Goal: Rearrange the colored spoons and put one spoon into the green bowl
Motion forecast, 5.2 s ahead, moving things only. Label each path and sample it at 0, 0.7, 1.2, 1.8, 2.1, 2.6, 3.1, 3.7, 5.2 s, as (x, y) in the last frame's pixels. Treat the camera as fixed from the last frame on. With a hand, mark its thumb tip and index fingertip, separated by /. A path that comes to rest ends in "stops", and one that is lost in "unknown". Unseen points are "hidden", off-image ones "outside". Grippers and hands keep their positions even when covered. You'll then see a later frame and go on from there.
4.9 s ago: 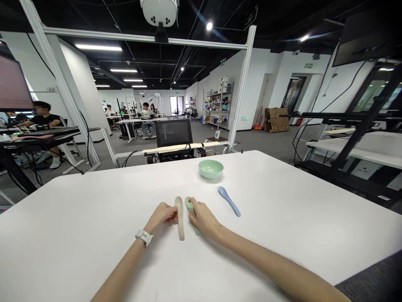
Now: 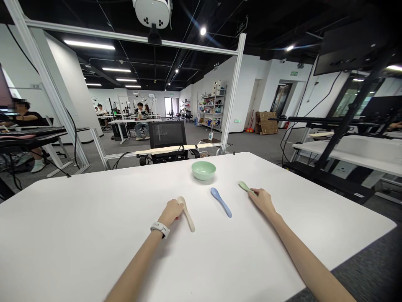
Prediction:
beige spoon: hidden (186, 213) (186, 213) (186, 213) (186, 213) (186, 213) (186, 212) (207, 169) (208, 174)
right hand: (247, 189)/(248, 192) (248, 190)/(248, 192) (249, 189)/(250, 189) (227, 192)/(222, 189) (227, 192)/(222, 190) (223, 189)/(220, 188) (186, 218)/(188, 214) (205, 169)/(206, 174) (224, 193)/(221, 190)

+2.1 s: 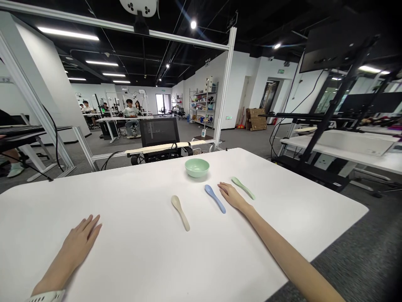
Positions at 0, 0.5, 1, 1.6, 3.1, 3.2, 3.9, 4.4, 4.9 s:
beige spoon: (180, 212) (180, 212) (181, 211) (201, 167) (202, 171) (202, 171) (200, 169) (197, 169) (179, 212)
right hand: (220, 189)/(216, 186) (217, 186)/(214, 185) (181, 217)/(183, 213) (199, 166)/(200, 171) (218, 190)/(215, 187) (218, 190)/(215, 187) (198, 167)/(198, 169) (194, 169)/(192, 168) (181, 213)/(177, 216)

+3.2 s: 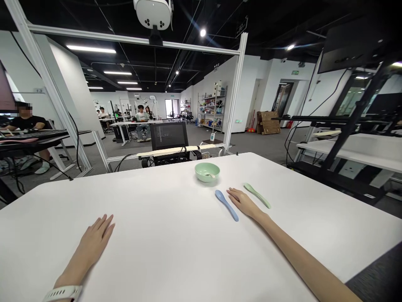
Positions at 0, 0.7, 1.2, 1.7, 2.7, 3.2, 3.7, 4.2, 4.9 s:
beige spoon: (212, 175) (210, 173) (207, 173) (189, 216) stops
green spoon: (258, 195) (258, 195) (258, 195) (258, 195) (258, 195) (258, 195) (258, 195) (263, 192) (227, 200)
blue spoon: (227, 205) (227, 205) (227, 205) (227, 205) (231, 203) (233, 202) (250, 193) (256, 195) (256, 195)
right hand: (229, 196)/(226, 192) (208, 172)/(208, 173) (205, 173)/(202, 172) (191, 218)/(187, 220) (206, 199)/(207, 198) (232, 198)/(230, 198) (253, 194)/(248, 195) (263, 192)/(266, 194) (226, 201)/(224, 196)

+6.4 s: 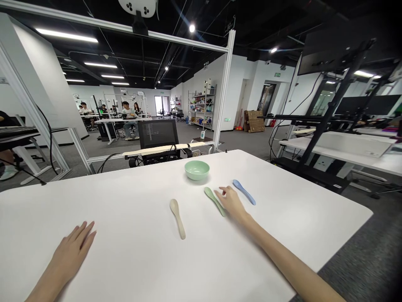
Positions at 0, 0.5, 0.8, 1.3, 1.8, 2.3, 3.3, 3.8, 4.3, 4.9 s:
beige spoon: (178, 218) (178, 218) (178, 218) (178, 218) (178, 218) (178, 218) (178, 218) (178, 218) (178, 218) (202, 168)
right hand: (217, 190)/(219, 191) (242, 191)/(244, 192) (244, 190)/(244, 192) (245, 191)/(244, 192) (245, 190)/(244, 192) (242, 188)/(244, 192) (221, 193)/(217, 190) (222, 193)/(217, 189) (179, 213)/(181, 209) (201, 169)/(200, 171)

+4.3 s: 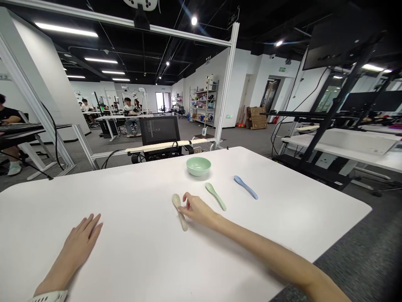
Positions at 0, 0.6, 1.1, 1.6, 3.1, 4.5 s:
beige spoon: (180, 212) (203, 164) (202, 169) (202, 170) (200, 164) (218, 193)
green spoon: (216, 195) (216, 195) (216, 195) (216, 195) (216, 195) (196, 201)
left hand: (98, 225)/(97, 216) (99, 225)/(99, 216) (99, 226)/(99, 216) (98, 226)/(99, 217) (98, 225)/(99, 216) (207, 214)/(203, 199)
right hand: (180, 207)/(183, 203) (202, 166)/(201, 167) (200, 168)/(199, 169) (219, 184)/(214, 179) (200, 165)/(200, 163) (218, 190)/(217, 187)

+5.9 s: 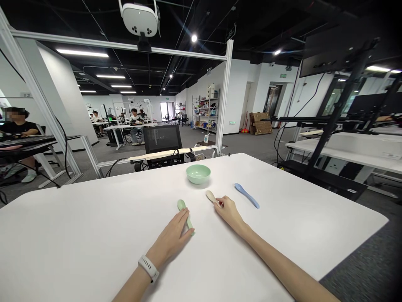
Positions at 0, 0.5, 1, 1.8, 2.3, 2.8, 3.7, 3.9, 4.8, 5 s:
beige spoon: (216, 202) (216, 202) (216, 202) (216, 203) (217, 204) (217, 204) (217, 204) (216, 204) (202, 177) (203, 176)
left hand: (193, 229)/(191, 211) (193, 229)/(191, 211) (181, 222)/(180, 206) (100, 232)/(97, 221) (94, 238)/(89, 228) (80, 239)/(81, 230) (82, 242)/(79, 234) stops
right hand: (213, 201)/(213, 207) (212, 201)/(216, 209) (212, 200)/(215, 207) (212, 200)/(217, 210) (224, 192)/(219, 188) (221, 196)/(217, 193) (221, 194)/(219, 192) (216, 205)/(214, 202) (204, 174)/(204, 180) (207, 171)/(204, 171)

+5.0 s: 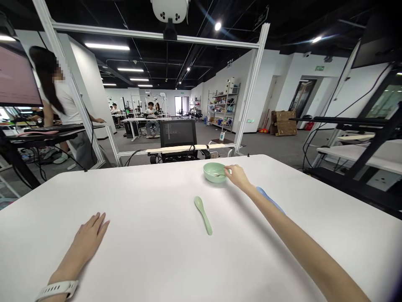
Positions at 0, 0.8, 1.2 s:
right hand: (226, 170)/(222, 170) (240, 199)/(236, 195) (240, 199)/(236, 195)

